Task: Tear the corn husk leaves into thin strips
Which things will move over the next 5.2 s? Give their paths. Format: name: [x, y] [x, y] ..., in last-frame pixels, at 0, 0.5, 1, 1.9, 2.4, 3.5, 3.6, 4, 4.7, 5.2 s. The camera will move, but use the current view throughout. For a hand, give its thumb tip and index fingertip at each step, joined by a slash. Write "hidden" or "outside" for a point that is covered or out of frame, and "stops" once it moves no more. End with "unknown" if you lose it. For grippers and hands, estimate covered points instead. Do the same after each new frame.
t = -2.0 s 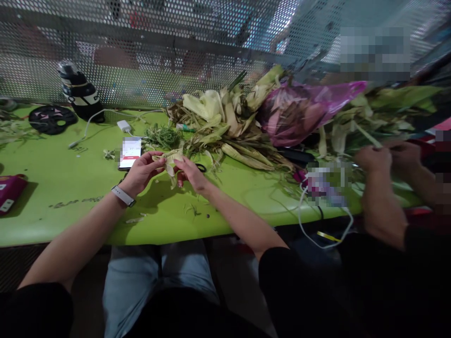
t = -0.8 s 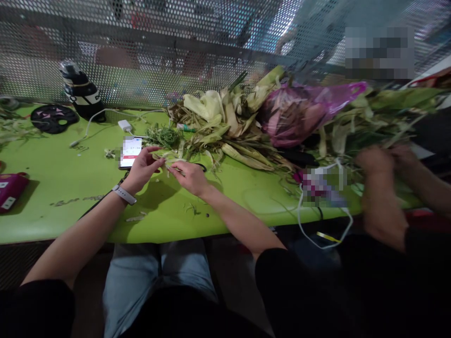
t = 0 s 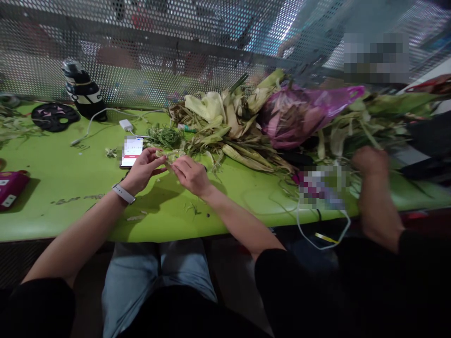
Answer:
pale green corn husk piece: [168, 161] [167, 166] [167, 165] [173, 170] [173, 172] [171, 161] [171, 160] [168, 161] [171, 163] [175, 168]
left hand: [166, 159]/[161, 155] [166, 157]/[160, 159] [168, 159]/[163, 161] [171, 166]/[168, 165] [171, 168]/[169, 164] [163, 162]/[160, 157] [163, 162]/[160, 157] [164, 159]/[158, 157] [172, 166]/[164, 161] [177, 172]/[168, 164]
right hand: [172, 167]/[171, 170] [172, 168]/[170, 170] [171, 169]/[170, 170] [173, 163]/[177, 166] [174, 165]/[176, 166] [177, 164]/[175, 163] [176, 165]/[176, 164] [177, 158]/[180, 158] [172, 163]/[178, 166] [172, 164]/[179, 166]

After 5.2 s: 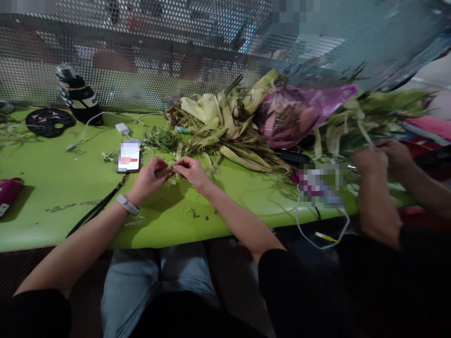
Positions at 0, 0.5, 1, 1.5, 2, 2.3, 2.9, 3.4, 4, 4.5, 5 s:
pale green corn husk piece: [172, 172] [171, 171] [175, 175] [176, 181] [176, 186] [178, 192] [168, 167] [171, 174] [178, 173] [179, 171] [174, 171]
left hand: [174, 175]/[165, 168] [172, 175]/[164, 168] [174, 181]/[170, 175] [175, 179]/[178, 175] [176, 183]/[177, 182] [181, 194]/[183, 194] [169, 167]/[168, 168] [178, 178]/[179, 176] [169, 168]/[167, 172] [172, 173]/[175, 174] [171, 170]/[169, 174]
right hand: [169, 168]/[176, 169] [171, 170]/[177, 164] [171, 169]/[175, 172] [174, 166]/[176, 168] [174, 166]/[176, 168] [173, 162]/[176, 166] [167, 167]/[171, 171] [169, 165]/[171, 169] [178, 158]/[180, 157] [178, 157]/[179, 159] [171, 163]/[175, 168]

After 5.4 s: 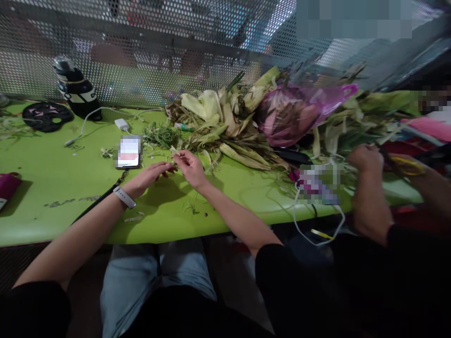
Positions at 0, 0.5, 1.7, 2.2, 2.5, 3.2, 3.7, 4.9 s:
pale green corn husk piece: [174, 161] [172, 163] [170, 170] [171, 170] [171, 169] [170, 171] [171, 173] [178, 170]
left hand: [172, 166]/[174, 171] [175, 173]/[167, 166] [168, 175]/[167, 172] [172, 165]/[172, 172] [174, 167]/[169, 173] [175, 171]/[174, 173] [177, 175]/[175, 177] [172, 166]/[169, 172]
right hand: [173, 157]/[174, 161] [172, 155]/[175, 161] [176, 153]/[178, 158] [173, 156]/[175, 161] [174, 156]/[176, 161] [171, 157]/[174, 166] [171, 158]/[173, 163] [185, 148]/[183, 152]

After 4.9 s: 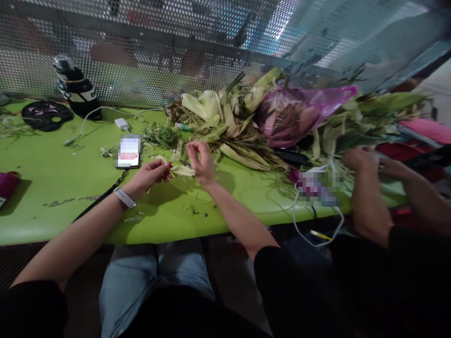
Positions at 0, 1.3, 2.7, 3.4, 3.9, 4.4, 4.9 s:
pale green corn husk piece: [178, 170] [163, 166] [173, 174] [177, 178] [174, 167] [175, 172] [161, 165]
left hand: [172, 166]/[169, 172] [164, 158]/[165, 157] [178, 177]/[171, 185] [178, 179]/[172, 187] [168, 162]/[173, 169] [169, 163]/[169, 170] [166, 159]/[165, 161]
right hand: [185, 148]/[183, 152] [159, 175]/[166, 182] [179, 153]/[180, 151] [168, 163]/[170, 166] [174, 156]/[174, 165] [179, 150]/[180, 154] [158, 174]/[161, 177]

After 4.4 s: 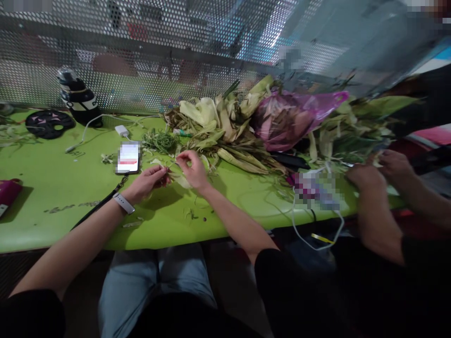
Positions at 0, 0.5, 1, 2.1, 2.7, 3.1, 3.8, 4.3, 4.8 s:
pale green corn husk piece: [174, 177] [160, 170] [159, 174] [167, 181] [168, 185] [152, 163] [146, 157] [152, 157] [157, 156]
thin corn husk strip: hidden hidden hidden hidden hidden [177, 129] [161, 154] [163, 156] [166, 159]
left hand: [168, 168]/[169, 175] [165, 164]/[164, 166] [162, 161]/[162, 163] [169, 176]/[164, 179] [172, 184]/[166, 187] [161, 163]/[156, 168] [161, 165]/[151, 155] [162, 163]/[156, 156] [163, 164]/[160, 158]
right hand: [177, 156]/[178, 159] [157, 179]/[161, 182] [158, 181]/[165, 186] [164, 174]/[170, 181] [159, 147]/[165, 149] [173, 143]/[175, 147] [161, 168]/[166, 172] [166, 169]/[163, 161] [168, 171]/[163, 160]

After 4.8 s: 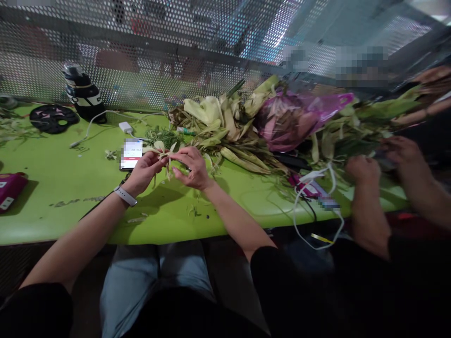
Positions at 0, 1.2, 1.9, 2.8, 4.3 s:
pale green corn husk piece: [162, 153] [162, 155] [160, 154] [162, 159] [166, 162]
left hand: [167, 161]/[164, 155] [168, 159]/[163, 156] [164, 162]/[160, 152] [170, 168]/[163, 159] [174, 173]/[167, 160]
right hand: [173, 168]/[167, 157] [178, 154]/[182, 161] [174, 160]/[177, 171] [176, 166]/[170, 160] [177, 154]/[179, 156]

